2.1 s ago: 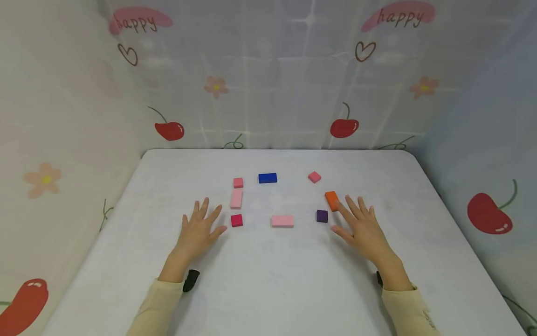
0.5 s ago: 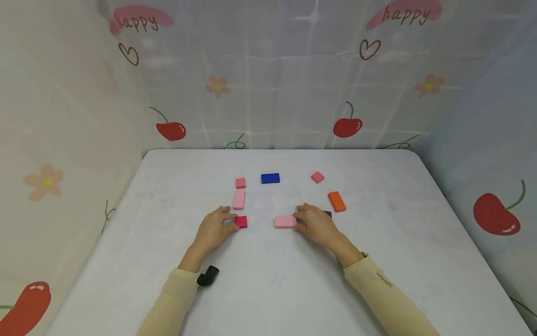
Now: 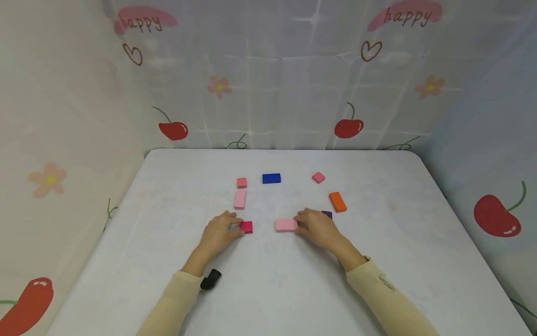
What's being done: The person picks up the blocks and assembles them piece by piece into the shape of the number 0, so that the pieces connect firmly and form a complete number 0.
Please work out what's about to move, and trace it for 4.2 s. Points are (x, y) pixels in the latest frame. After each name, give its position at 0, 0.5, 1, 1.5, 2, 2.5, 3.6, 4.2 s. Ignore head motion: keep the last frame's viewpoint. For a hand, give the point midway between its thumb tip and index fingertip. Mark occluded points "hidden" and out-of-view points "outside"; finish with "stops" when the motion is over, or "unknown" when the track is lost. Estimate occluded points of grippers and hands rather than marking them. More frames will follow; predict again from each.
magenta square block: (247, 227) (258, 233) (263, 236) stops
light pink rectangular block: (286, 225) (286, 235) (285, 240) stops
left hand: (245, 227) (256, 233) (261, 236) stops
right hand: (297, 226) (297, 235) (297, 241) (296, 243) (294, 244) (294, 244) (321, 216) (332, 218)

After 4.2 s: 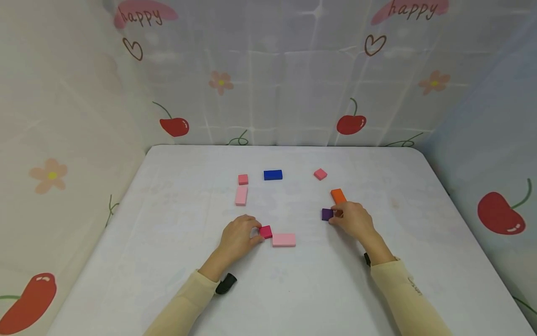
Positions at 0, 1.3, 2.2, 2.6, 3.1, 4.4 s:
purple square block: (327, 215) (304, 229) stops
right hand: (333, 216) (311, 232) (308, 235) (308, 234) (316, 221) (343, 196)

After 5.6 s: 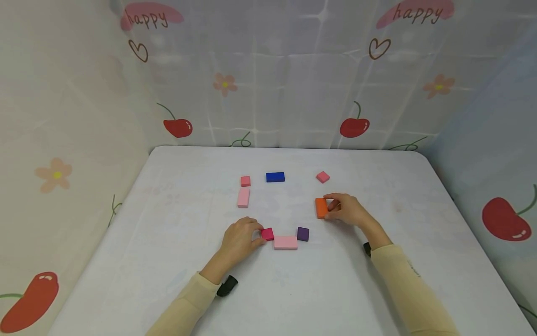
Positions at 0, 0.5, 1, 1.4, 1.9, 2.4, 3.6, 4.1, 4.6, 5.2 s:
orange rectangular block: (321, 208) (311, 211) (306, 214) stops
right hand: (327, 207) (317, 209) (311, 213) (310, 214) (309, 215) (309, 214) (307, 229) stops

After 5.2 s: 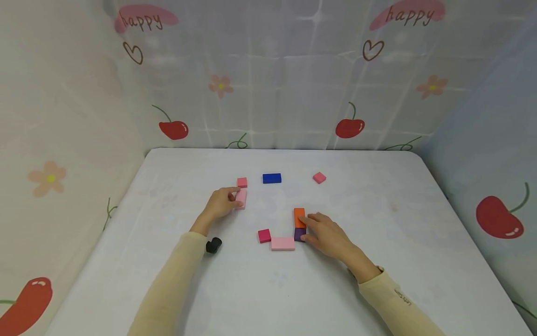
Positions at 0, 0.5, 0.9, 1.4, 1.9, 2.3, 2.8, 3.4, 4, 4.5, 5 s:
light pink rectangular block: (241, 199) (247, 204) (258, 212) (262, 216) stops
left hand: (244, 196) (249, 201) (261, 209) (266, 214) (266, 215) (266, 216) (264, 215) (265, 223) stops

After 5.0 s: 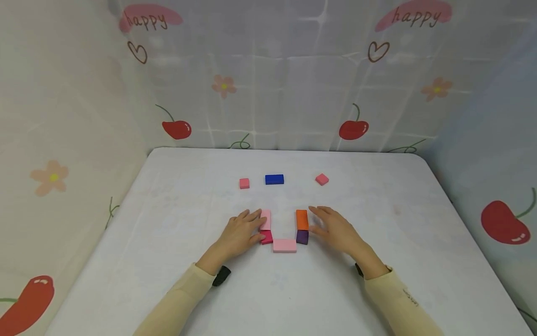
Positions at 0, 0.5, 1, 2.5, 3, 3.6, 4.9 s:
coral pink square block: (322, 179) (322, 179) (321, 180) (304, 196) (300, 200) (298, 203) (298, 204)
right hand: (312, 217) (332, 175) (328, 174) (310, 194) (305, 198) (303, 201) (302, 220)

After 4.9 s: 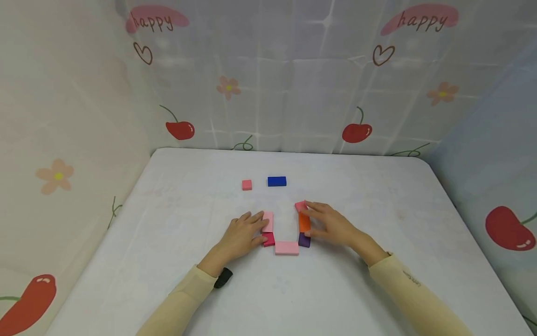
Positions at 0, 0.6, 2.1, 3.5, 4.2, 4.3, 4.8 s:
coral pink square block: (247, 185) (247, 185) (247, 185) (251, 188) (261, 198) (263, 199) (267, 203)

